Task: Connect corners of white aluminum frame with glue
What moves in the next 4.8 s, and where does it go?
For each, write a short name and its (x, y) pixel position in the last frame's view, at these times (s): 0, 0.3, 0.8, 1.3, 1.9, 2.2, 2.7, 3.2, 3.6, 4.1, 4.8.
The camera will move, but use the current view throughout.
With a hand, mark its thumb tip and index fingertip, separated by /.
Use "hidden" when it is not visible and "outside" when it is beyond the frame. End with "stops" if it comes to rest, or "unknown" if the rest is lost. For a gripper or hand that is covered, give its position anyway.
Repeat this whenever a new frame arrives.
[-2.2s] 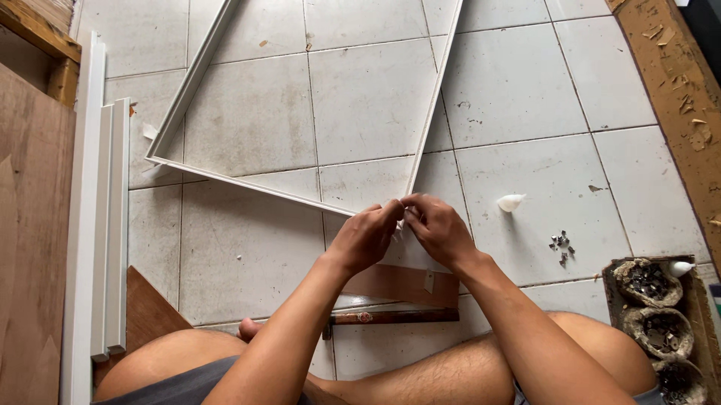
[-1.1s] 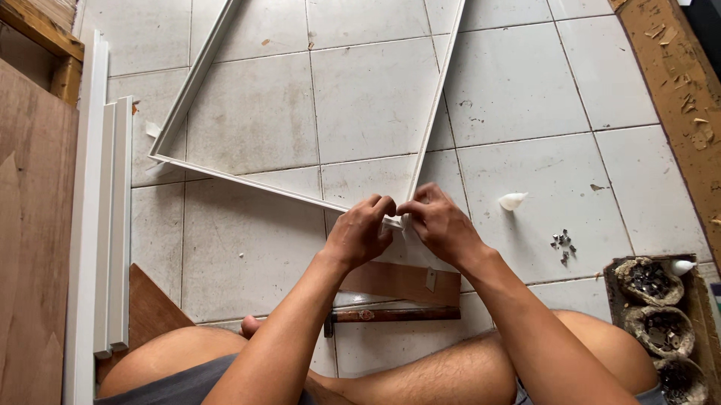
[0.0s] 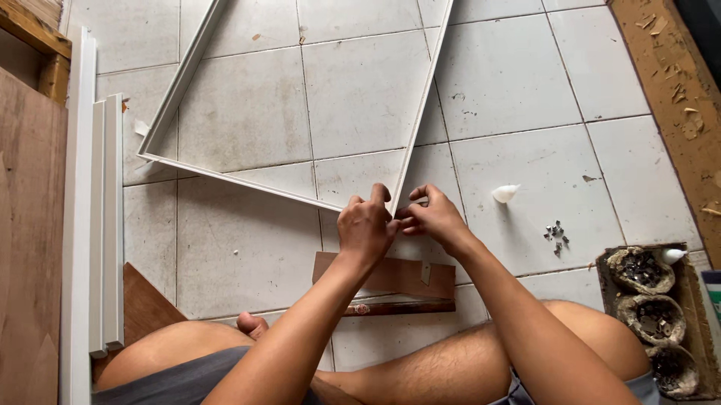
white aluminum frame: (424, 104) (423, 103) (423, 102) (422, 102) (423, 104) (422, 105) (422, 106) (421, 106) (421, 108) (420, 109) (437, 115)
left hand: (395, 224)/(386, 203) (391, 219)/(379, 202) (389, 221)/(381, 199) (380, 220)/(367, 199) (393, 227)/(388, 202) (387, 223)/(389, 199) (380, 226)/(389, 193) (380, 225)/(388, 194) (381, 226)/(388, 195) (385, 239)/(370, 204) (387, 247)/(368, 212)
right hand: (407, 211)/(409, 199) (407, 212)/(406, 199) (403, 210)/(401, 201) (403, 210)/(400, 202) (391, 211)/(395, 218) (392, 211)/(394, 217) (393, 219)/(390, 223) (389, 224)/(398, 214) (408, 208)/(406, 204) (404, 195)/(389, 187) (390, 218)/(381, 218)

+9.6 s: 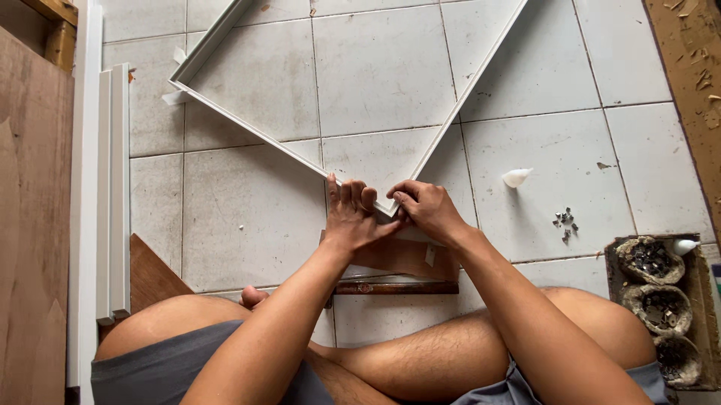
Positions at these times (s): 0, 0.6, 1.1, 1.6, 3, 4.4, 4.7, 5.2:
small white glue bottle: (516, 178) (516, 178) (516, 178) (516, 178) (405, 191) (446, 176) (473, 178) (476, 177)
right hand: (395, 194)/(388, 193) (395, 193)/(388, 193) (397, 194)/(388, 194) (398, 193)/(387, 191) (415, 193)/(406, 187) (439, 184)/(443, 170) (465, 184)/(478, 172) (406, 205)/(397, 183)

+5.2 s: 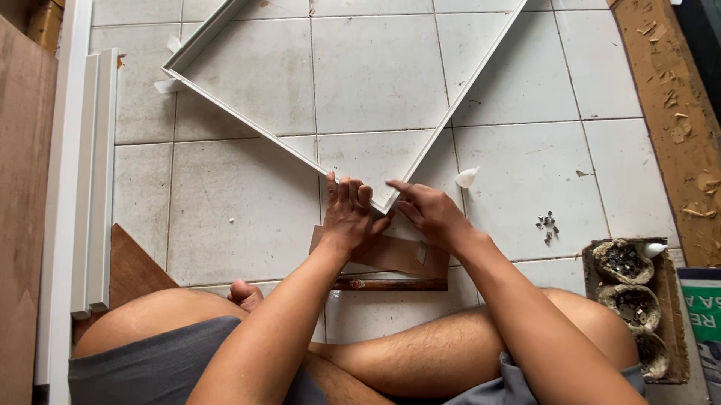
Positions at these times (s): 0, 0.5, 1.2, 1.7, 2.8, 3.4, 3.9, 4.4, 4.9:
white aluminum frame: (460, 99) (460, 99) (462, 98) (464, 97) (470, 89) (472, 85) (477, 72) (475, 97) (491, 91)
left hand: (394, 222)/(367, 202) (389, 223)/(366, 202) (387, 223)/(369, 198) (369, 181)/(365, 184) (379, 220)/(364, 220) (342, 165)/(307, 178) (330, 179)/(290, 173) (278, 175)/(277, 188) (287, 164)/(272, 172)
right hand: (400, 203)/(391, 182) (392, 202)/(383, 190) (399, 197)/(388, 185) (400, 196)/(389, 185) (405, 212)/(413, 192) (426, 186)/(430, 175) (423, 151)/(420, 156) (387, 189)/(388, 187) (390, 180)/(394, 174)

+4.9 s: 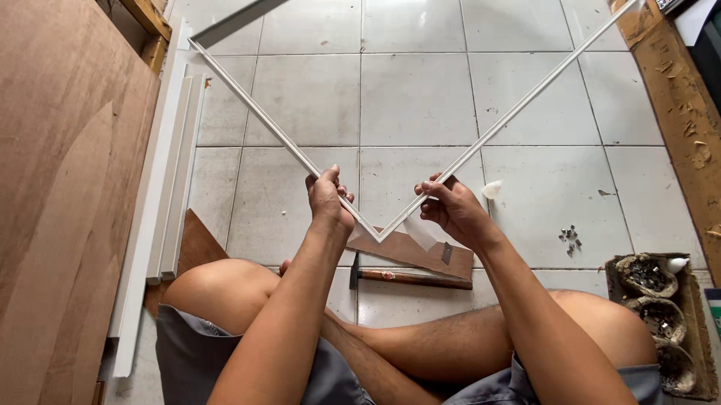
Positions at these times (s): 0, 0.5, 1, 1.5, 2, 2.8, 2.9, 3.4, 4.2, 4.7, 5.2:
white aluminum frame: (516, 110) (568, 106) (530, 267) (476, 301) (476, 309) stops
small white glue bottle: (491, 190) (491, 190) (491, 190) (491, 190) (491, 190) (422, 197) (415, 203) (408, 207) stops
left hand: (337, 167)/(324, 173) (331, 135)/(325, 144) (333, 99)/(357, 104) (334, 96)/(370, 96) (328, 99)/(369, 100) (355, 109)/(391, 117) stops
right hand: (426, 181)/(428, 179) (427, 180)/(442, 168) (402, 226)/(428, 217) (394, 243)/(418, 233) (507, 192)/(508, 171) (418, 207)/(412, 195) (413, 212)/(406, 204) (402, 218)/(401, 207) (403, 214)/(409, 213) stops

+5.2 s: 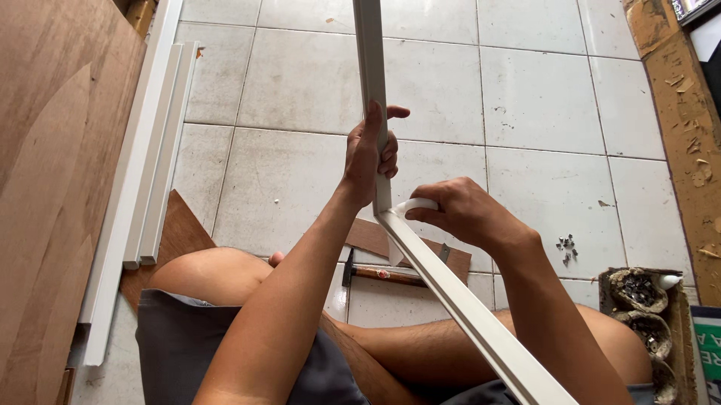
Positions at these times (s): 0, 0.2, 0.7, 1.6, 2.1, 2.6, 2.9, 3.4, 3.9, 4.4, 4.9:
white aluminum frame: (475, 318) (476, 319) (480, 318) (488, 322) (492, 321) (491, 322) (493, 322) (518, 323) (591, 166) (524, 96) (494, 99)
small white glue bottle: (417, 205) (412, 206) (479, 189) (486, 192) stops
left hand: (372, 100)/(408, 111) (372, 99)/(408, 111) (360, 95)/(401, 104) (356, 95)/(400, 98) (350, 92)/(394, 89) (359, 93)/(403, 90) (354, 93)/(395, 90) (358, 93)/(397, 94) (329, 111)/(359, 125) (317, 141)/(335, 156) (313, 151)/(330, 168)
right hand: (409, 214)/(415, 214) (406, 215)/(409, 214) (469, 195)/(474, 184) (392, 231)/(395, 220) (392, 229)/(396, 217) (393, 230)/(397, 218) (394, 230)/(397, 218) (397, 230)/(400, 217) (428, 200)/(426, 201) (421, 183)/(414, 188) (412, 184)/(406, 191)

